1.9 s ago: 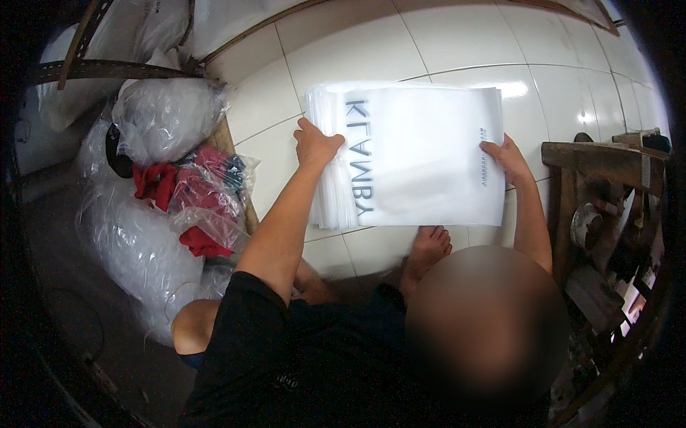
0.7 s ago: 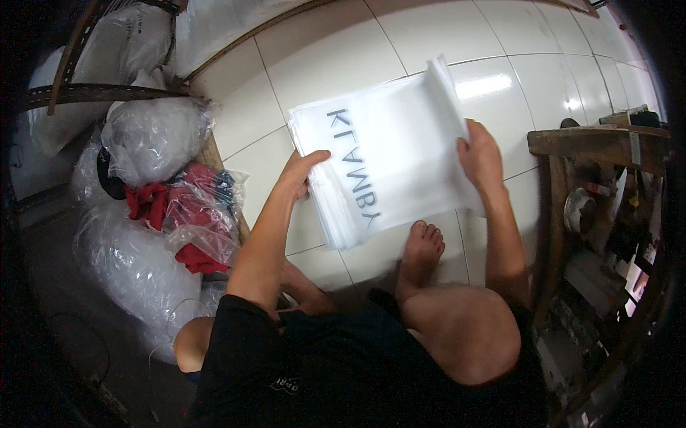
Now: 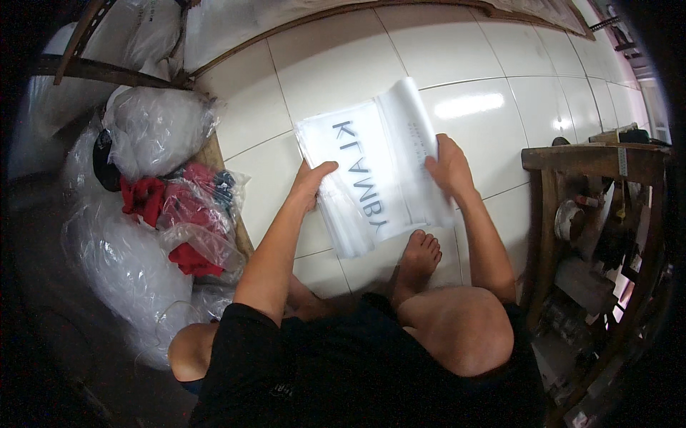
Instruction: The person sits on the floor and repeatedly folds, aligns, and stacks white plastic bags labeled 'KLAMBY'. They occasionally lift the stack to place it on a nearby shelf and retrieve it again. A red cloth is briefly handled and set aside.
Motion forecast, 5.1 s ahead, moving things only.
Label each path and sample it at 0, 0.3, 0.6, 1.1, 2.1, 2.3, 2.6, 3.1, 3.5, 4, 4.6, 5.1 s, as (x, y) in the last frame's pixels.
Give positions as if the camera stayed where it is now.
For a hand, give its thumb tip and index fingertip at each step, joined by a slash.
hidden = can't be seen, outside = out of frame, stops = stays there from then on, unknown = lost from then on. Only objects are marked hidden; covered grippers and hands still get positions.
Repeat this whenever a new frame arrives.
stack of white KLAMBY plastic bags: (375, 168) (358, 177) (365, 174) (399, 138) (388, 125) (390, 124) (380, 124) (403, 121) (411, 115) (405, 112) (411, 110) (419, 113)
left hand: (336, 164)/(328, 152) (340, 160)/(331, 152) (348, 163)/(323, 156) (382, 162)/(341, 133) (395, 159)/(336, 116) (400, 160)/(339, 112) (399, 161)/(343, 115) (401, 154)/(340, 103) (402, 155)/(343, 104) (399, 151)/(336, 103) (401, 151)/(347, 98) (399, 149)/(356, 95)
right hand: (428, 160)/(435, 144) (375, 172)/(392, 139) (388, 157)/(399, 137) (462, 156)/(446, 126) (369, 108)/(390, 5) (361, 103)/(380, 4) (331, 131)/(338, 26) (381, 94)/(397, 7) (356, 116)/outside (337, 93)/outside (400, 89)/(418, 7) unknown

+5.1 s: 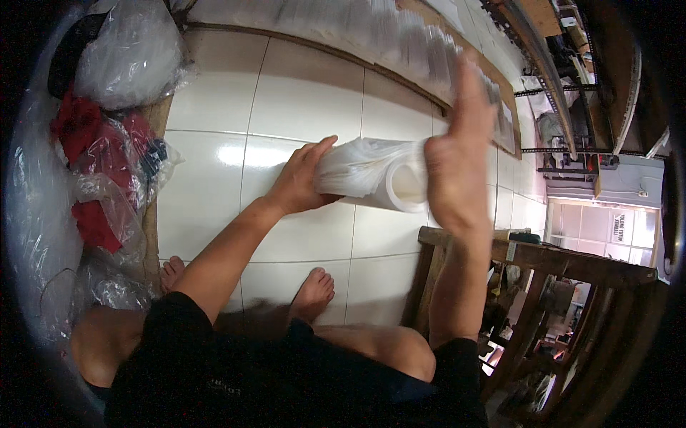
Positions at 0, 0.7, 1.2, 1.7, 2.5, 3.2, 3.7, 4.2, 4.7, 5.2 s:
stack of white KLAMBY plastic bags: (373, 173) (365, 172) (381, 177) (370, 173) (380, 183) (302, 191) (303, 194) (296, 186) stops
left hand: (340, 194)/(334, 136) (340, 196)/(330, 138) (340, 196)/(337, 143) (340, 194)/(337, 156) (340, 188)/(336, 172) (270, 153)/(261, 145) (269, 151)/(260, 143) (240, 131)/(237, 125) (242, 128)/(229, 99) (238, 126)/(229, 93)

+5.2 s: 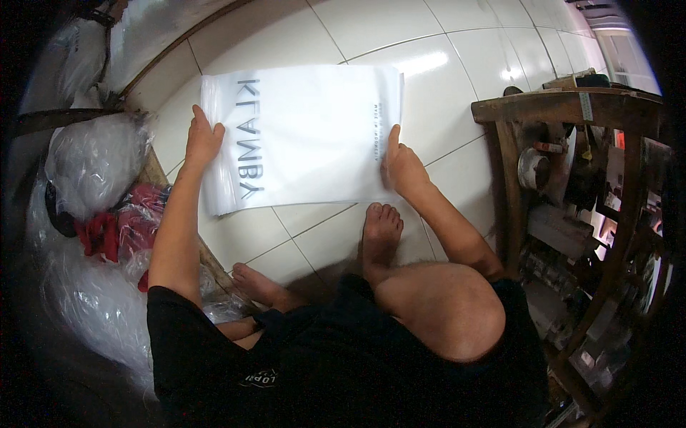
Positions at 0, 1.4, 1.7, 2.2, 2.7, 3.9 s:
left hand: (218, 124)/(192, 107) (344, 206)/(351, 193) (345, 210)/(351, 191) (371, 178)/(369, 153) (275, 161)/(254, 133) (261, 105)/(240, 80)
right hand: (390, 159)/(400, 128) (362, 76)/(358, 66) (358, 161)/(360, 131) (351, 187)/(357, 155) (355, 191)/(358, 158) (338, 113)/(345, 79)

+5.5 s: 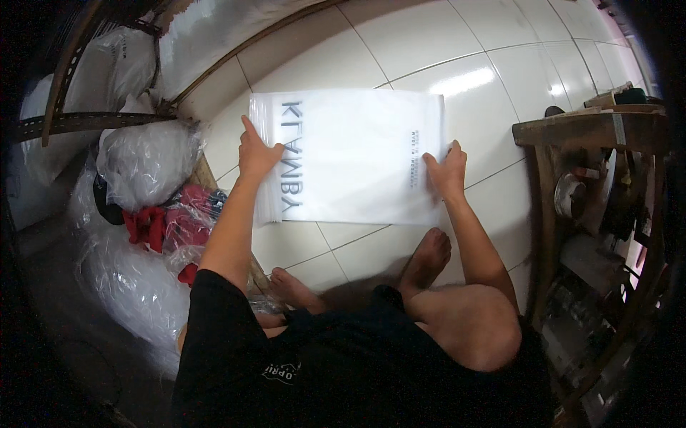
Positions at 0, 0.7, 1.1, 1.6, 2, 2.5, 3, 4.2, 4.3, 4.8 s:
left hand: (279, 147)/(240, 117) (277, 145)/(243, 129) (277, 145)/(243, 129) (275, 145)/(243, 131) (278, 144)/(243, 129) (281, 144)/(250, 132) (283, 143)/(252, 133) (283, 141)/(254, 134) stops
right hand: (426, 157)/(449, 143) (420, 160)/(440, 152) (411, 164)/(423, 157) (410, 163)/(420, 157) (417, 163)/(421, 162) (426, 162)/(432, 164) (427, 163)/(435, 165) (432, 162)/(446, 156) (430, 161)/(443, 156) (419, 156)/(424, 156)

